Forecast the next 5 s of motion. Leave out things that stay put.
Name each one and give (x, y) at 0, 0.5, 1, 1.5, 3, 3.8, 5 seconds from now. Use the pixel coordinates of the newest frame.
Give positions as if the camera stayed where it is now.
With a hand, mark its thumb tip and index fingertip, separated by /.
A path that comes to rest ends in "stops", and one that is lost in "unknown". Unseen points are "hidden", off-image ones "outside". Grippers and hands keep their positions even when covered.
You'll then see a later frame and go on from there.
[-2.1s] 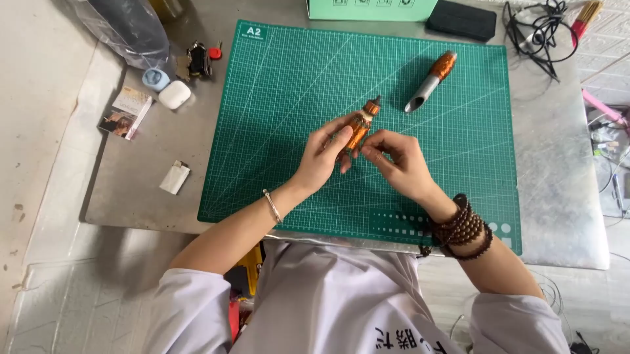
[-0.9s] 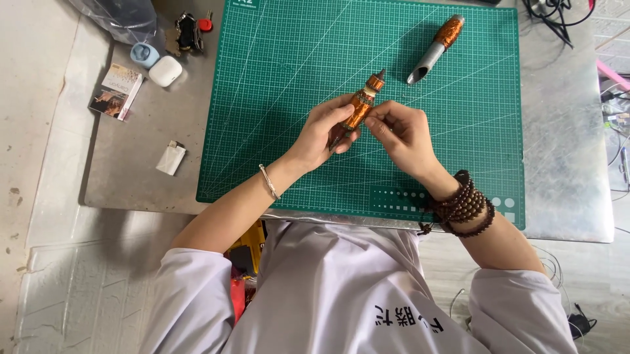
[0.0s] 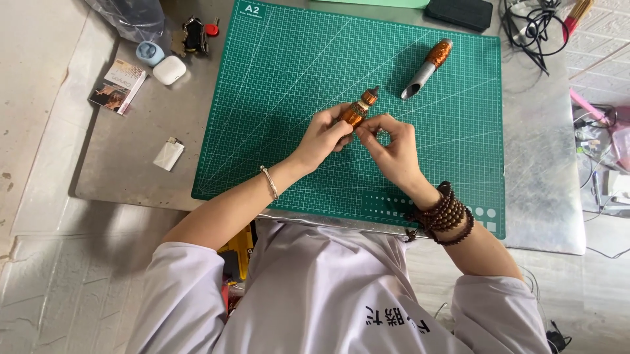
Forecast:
copper-wound motor armature: (355, 114) (354, 112) (355, 114) (356, 116) (354, 113) (343, 102) (339, 96)
left hand: (352, 129)/(364, 117) (359, 122)/(364, 110) (362, 128)/(364, 110) (361, 129)/(363, 113) (360, 122)/(363, 106) (347, 110)/(352, 94) (340, 103)/(351, 96)
right hand: (361, 128)/(358, 132) (362, 126)/(360, 127) (362, 129)/(362, 127) (370, 130)/(367, 133) (377, 126)/(375, 130) (385, 120)/(382, 119) (384, 117)/(386, 115)

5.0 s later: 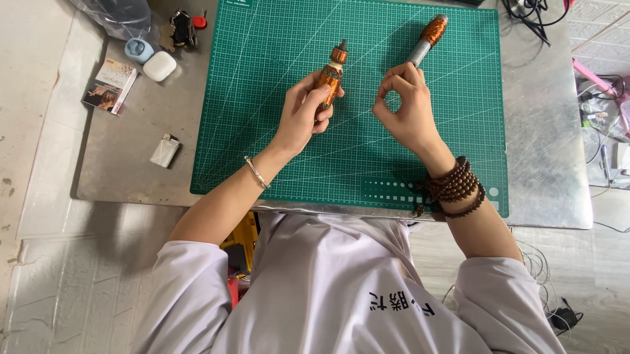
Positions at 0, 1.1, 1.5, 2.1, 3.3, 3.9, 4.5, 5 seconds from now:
copper-wound motor armature: (330, 81) (339, 91) (343, 94) (347, 101) (348, 97) stops
left hand: (331, 88)/(342, 80) (341, 99)/(348, 83) (345, 102)/(352, 84) (340, 100)/(357, 89) (343, 95)/(354, 79) (348, 101)/(356, 82) (347, 100)/(351, 80) (343, 92)/(351, 78)
right hand: (378, 100)/(379, 98) (361, 108)/(358, 94) (353, 112)/(349, 115) (356, 109)/(353, 114) (358, 107)/(355, 111) (356, 107)/(355, 112) (355, 107)/(354, 109) (355, 104)/(354, 106)

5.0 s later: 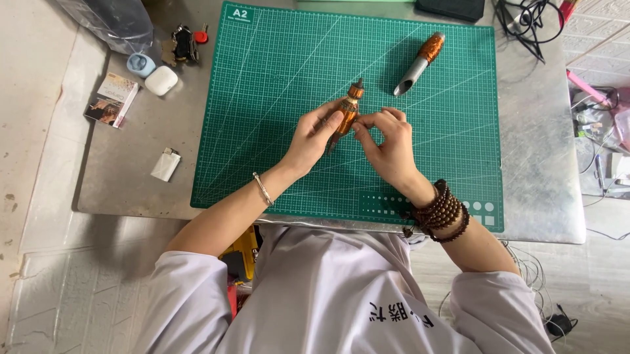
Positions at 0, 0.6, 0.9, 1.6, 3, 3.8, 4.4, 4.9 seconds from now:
left hand: (343, 112)/(351, 98) (354, 126)/(359, 107) (354, 122)/(358, 105) (343, 117)/(357, 108) (348, 121)/(358, 107) (351, 121)/(356, 104) (347, 117)/(352, 97) (340, 114)/(348, 95)
right hand: (355, 123)/(354, 125) (356, 127)/(355, 130) (357, 126)/(356, 129) (357, 131)/(354, 134) (356, 130)/(351, 134) (357, 126)/(356, 131) (354, 135)/(354, 127) (368, 124)/(368, 109)

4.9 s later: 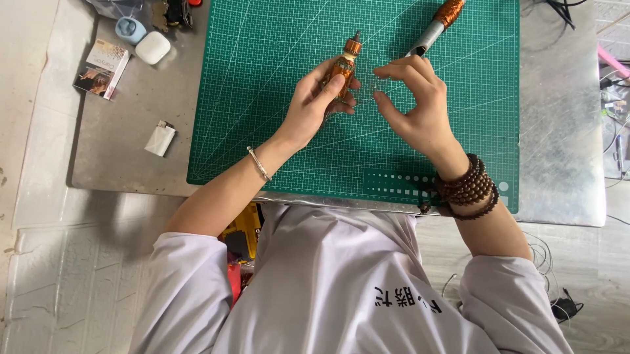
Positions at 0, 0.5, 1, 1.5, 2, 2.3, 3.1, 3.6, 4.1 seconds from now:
copper-wound motor armature: (341, 75) (341, 73) (343, 75) (342, 75) (334, 70) (331, 66) (335, 70) (328, 68) (331, 74)
left hand: (344, 80)/(353, 60) (345, 82)/(352, 54) (348, 84)/(354, 54) (344, 81)/(355, 55) (336, 75)/(346, 51) (333, 71)/(342, 45) (338, 73)/(347, 53) (333, 70)/(341, 54) (337, 75)/(345, 69)
right hand: (375, 91)/(376, 73) (372, 95)/(371, 99) (377, 93)/(374, 93) (350, 106)/(355, 75) (367, 108)/(367, 99) (365, 113)/(363, 75) (379, 109)/(375, 96) (395, 81)/(389, 69) (387, 94)/(381, 84)

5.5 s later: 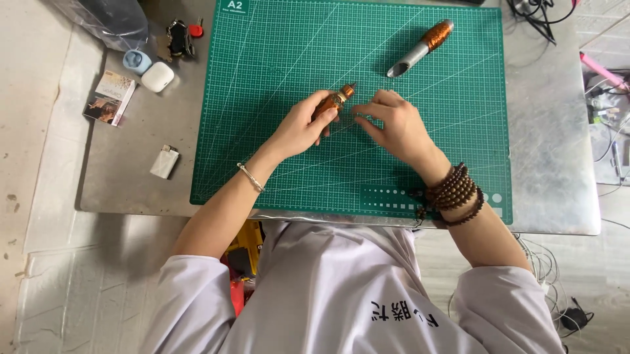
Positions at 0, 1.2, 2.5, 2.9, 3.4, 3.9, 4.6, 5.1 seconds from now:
copper-wound motor armature: (330, 106) (335, 109) (328, 101) (328, 100) (322, 92) (324, 98) stops
thin copper wire strand: (351, 118) (356, 119) (354, 107) (353, 105) (350, 104) (355, 110) stops
left hand: (336, 110)/(338, 96) (339, 118)/(344, 101) (335, 110)/(340, 94) (333, 107)/(341, 90) (326, 98)/(334, 79) (330, 105)/(340, 85) stops
right hand: (358, 117)/(357, 111) (359, 116)/(357, 110) (359, 108)/(357, 88) (362, 101)/(357, 97) (361, 106)/(363, 100) (355, 108)/(361, 83) (354, 123)/(343, 106) (349, 118)/(350, 107)

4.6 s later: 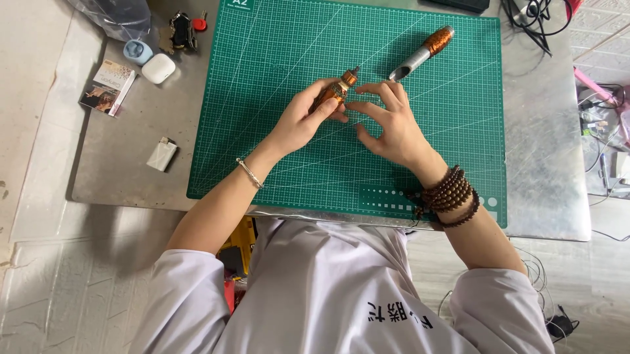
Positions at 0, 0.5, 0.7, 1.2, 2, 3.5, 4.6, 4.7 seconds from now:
right hand: (358, 124)/(348, 107) (354, 119)/(355, 108) (354, 118)/(355, 109) (350, 128)/(351, 111) (345, 128)/(346, 121) (350, 122)/(349, 122) stops

